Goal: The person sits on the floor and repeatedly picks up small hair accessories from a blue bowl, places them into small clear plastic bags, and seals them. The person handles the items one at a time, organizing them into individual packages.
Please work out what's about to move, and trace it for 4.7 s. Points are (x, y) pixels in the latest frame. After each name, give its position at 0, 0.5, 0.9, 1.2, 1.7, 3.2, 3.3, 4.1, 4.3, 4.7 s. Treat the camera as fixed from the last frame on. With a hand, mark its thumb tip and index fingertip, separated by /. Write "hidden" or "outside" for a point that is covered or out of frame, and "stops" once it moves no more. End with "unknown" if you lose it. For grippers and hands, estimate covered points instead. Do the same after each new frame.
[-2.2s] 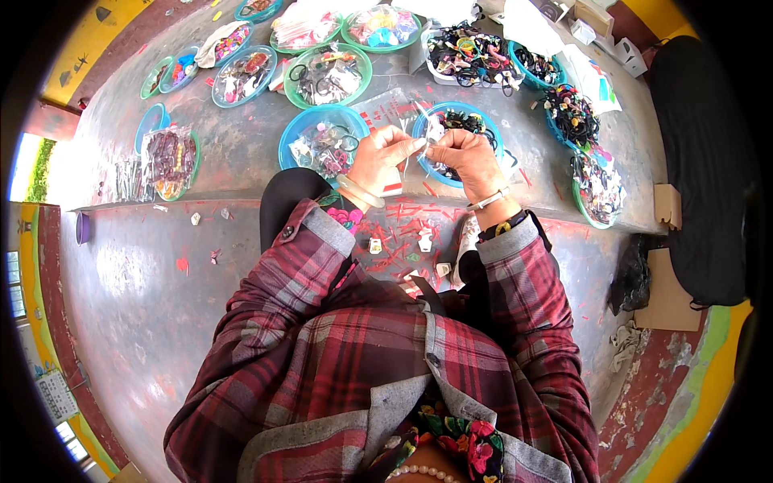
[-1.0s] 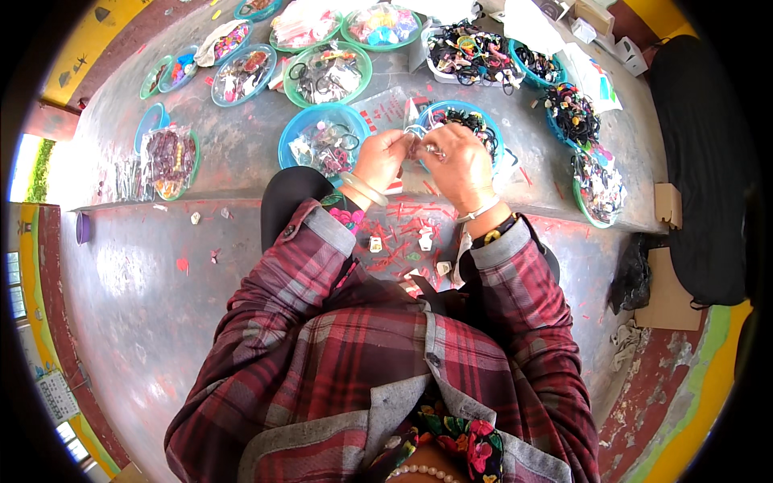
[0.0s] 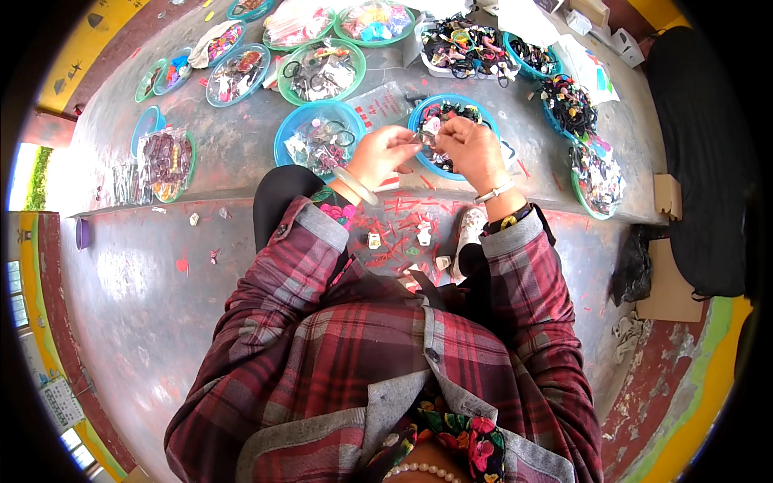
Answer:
small clear plastic bag: (424, 139) (420, 131) (425, 133) (420, 141) (421, 132) (412, 140) (412, 141) (403, 145) (380, 116) (375, 106)
left hand: (413, 145)/(417, 139) (401, 127)/(411, 127) (402, 126)/(419, 125) (405, 131)/(424, 128) (401, 126)/(419, 123) (405, 139)/(412, 131) (405, 139)/(412, 130) (399, 140)/(406, 137) (377, 120)/(382, 116) (370, 107)/(376, 103)
right hand: (440, 138)/(440, 137) (442, 132)/(430, 129) (441, 132)/(431, 135) (437, 139)/(424, 146) (446, 125)/(419, 133) (421, 160)/(416, 153) (420, 161)/(415, 153) (411, 171)/(406, 160) (451, 120)/(442, 109) (452, 139)/(448, 139)

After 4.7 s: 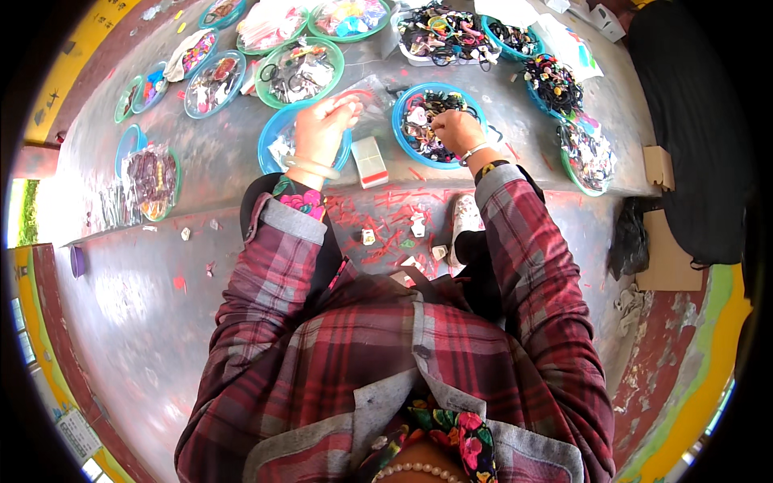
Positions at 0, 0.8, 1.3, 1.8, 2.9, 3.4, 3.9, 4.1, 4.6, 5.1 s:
small clear plastic bag: (355, 103) (360, 107) (367, 109) (372, 112) (381, 116) (402, 126) (410, 123) (401, 117) (397, 120) (392, 122)
reddish-brown hair tie with charm: hidden hidden (447, 104) (464, 98) (450, 89) (442, 102) (419, 115) (407, 112) (404, 114) (435, 98)
left hand: (350, 104)/(356, 99) (358, 109)/(363, 105) (363, 110)/(370, 107) (367, 112)/(376, 110) (373, 116)/(382, 116) (392, 125)/(399, 119) (401, 132)/(410, 129) (392, 126)/(401, 124) (396, 130)/(403, 124) (385, 127)/(391, 128)
right hand: (437, 128)/(432, 128) (443, 128)/(444, 128) (457, 98)/(456, 99) (471, 81)/(465, 82) (461, 83)/(456, 73) (463, 93)/(464, 93) (429, 97)/(417, 96) (426, 99)/(411, 97) (411, 119)/(401, 102) (450, 91)/(446, 91)

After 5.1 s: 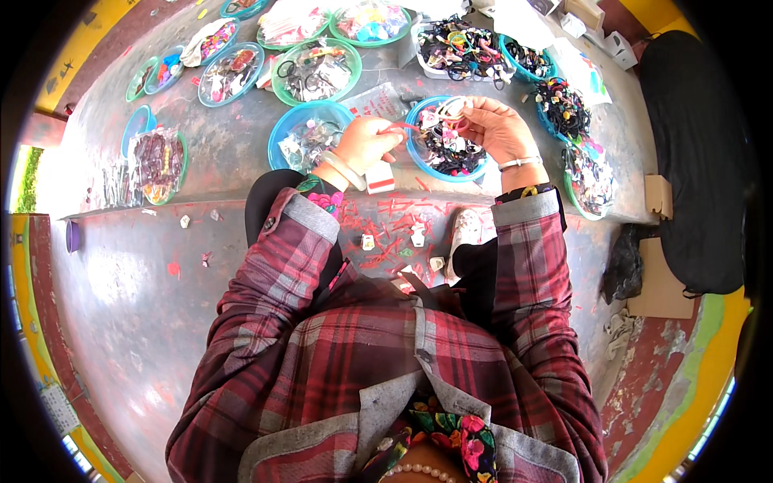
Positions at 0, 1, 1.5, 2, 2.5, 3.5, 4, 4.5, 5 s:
small clear plastic bag: (407, 132) (408, 136) (407, 142) (409, 148) (410, 155) (404, 140) stops
reddish-brown hair tie with charm: (452, 112) (420, 124) (420, 134) (419, 141) (416, 151) (406, 135) stops
left hand: (400, 135)/(405, 137) (409, 138)/(412, 138) (405, 140)/(410, 140) (410, 142)/(416, 145) (411, 142)/(418, 147) (397, 121)/(413, 124) (399, 122)/(414, 125) (399, 119)/(415, 122) (394, 115)/(409, 116)
right hand: (467, 107)/(463, 107) (428, 122)/(425, 114) (426, 131)/(425, 121) (427, 134)/(422, 130) (426, 139)/(420, 138) (440, 128)/(418, 110) (433, 137)/(411, 115) (440, 133)/(419, 103) (441, 130)/(417, 106)

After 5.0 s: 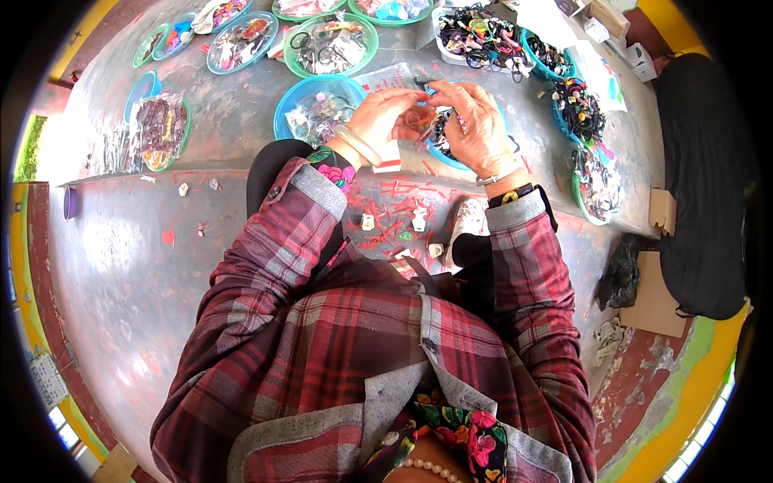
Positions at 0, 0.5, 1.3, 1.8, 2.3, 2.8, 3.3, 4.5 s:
right hand: (458, 114)/(436, 86) (462, 111)/(445, 93) (449, 118)/(430, 95) (442, 127)/(419, 97) (446, 123)/(426, 87) (445, 124)/(423, 91) (439, 125)/(419, 93) (442, 112)/(441, 107)

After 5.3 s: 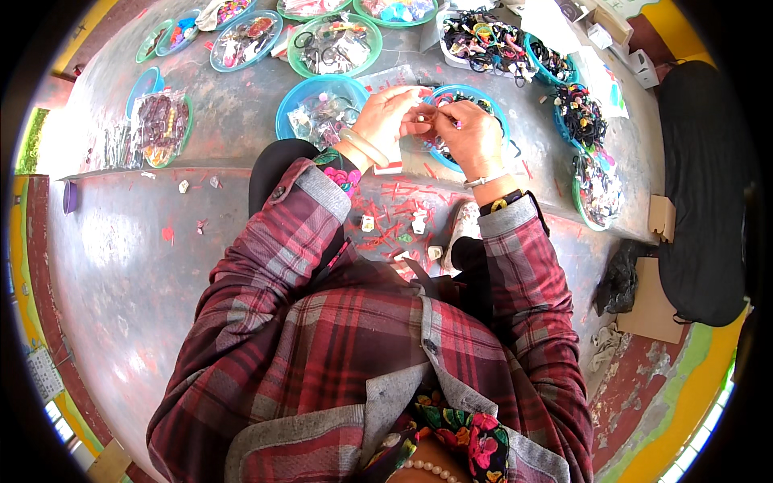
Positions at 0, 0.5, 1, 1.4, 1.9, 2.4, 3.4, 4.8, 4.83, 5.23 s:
reddish-brown hair tie with charm: (426, 123) (431, 119) (432, 120) (431, 121) (426, 128) (427, 137) (422, 138) hidden hidden hidden
left hand: (413, 89)/(428, 92) (422, 97)/(430, 97) (419, 95)/(425, 99) (419, 99)/(427, 102) (415, 96)/(425, 95) (416, 100)/(429, 104) (429, 111)/(439, 112) (432, 131)/(439, 123) stops
right hand: (442, 115)/(442, 113) (455, 103)/(450, 103) (456, 101)/(451, 103) (455, 101)/(449, 105) (445, 108)/(438, 111) (453, 108)/(449, 110) (442, 115)/(440, 110) (441, 125)/(445, 123) stops

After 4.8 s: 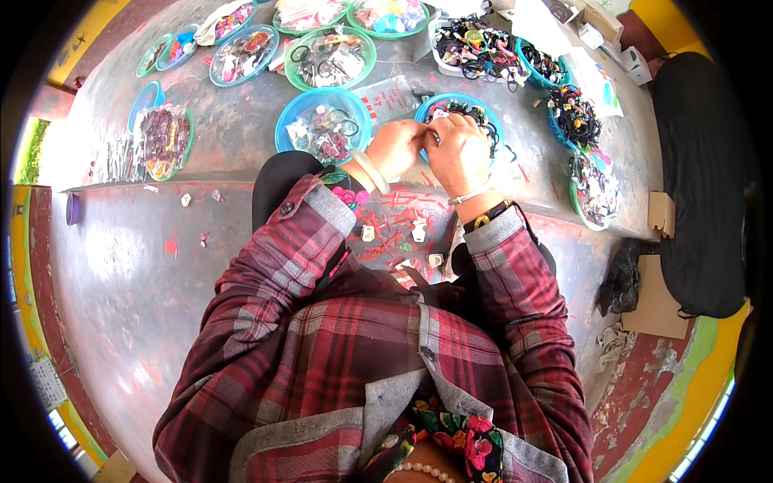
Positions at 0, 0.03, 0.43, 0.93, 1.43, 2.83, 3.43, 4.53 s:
small clear plastic bag: (426, 136) (426, 137) (427, 136) (425, 134) (420, 139) (412, 127) (388, 113) hidden
reddish-brown hair tie with charm: hidden hidden hidden hidden (418, 144) (410, 133) (389, 120) hidden
thin red adhesive backing strip: hidden hidden hidden hidden hidden (453, 114) (412, 170) hidden
left hand: (426, 139)/(432, 131) (426, 139)/(433, 131) (425, 140)/(434, 132) (424, 127)/(429, 129) (424, 125)/(430, 131) (402, 108)/(417, 110) (378, 93)/(391, 94) unknown
right hand: (434, 133)/(437, 130) (434, 133)/(438, 130) (435, 134)/(438, 131) (436, 128)/(435, 122) (435, 128)/(433, 122) (471, 113)/(468, 111) (426, 163)/(425, 162) (432, 208)/(414, 190)

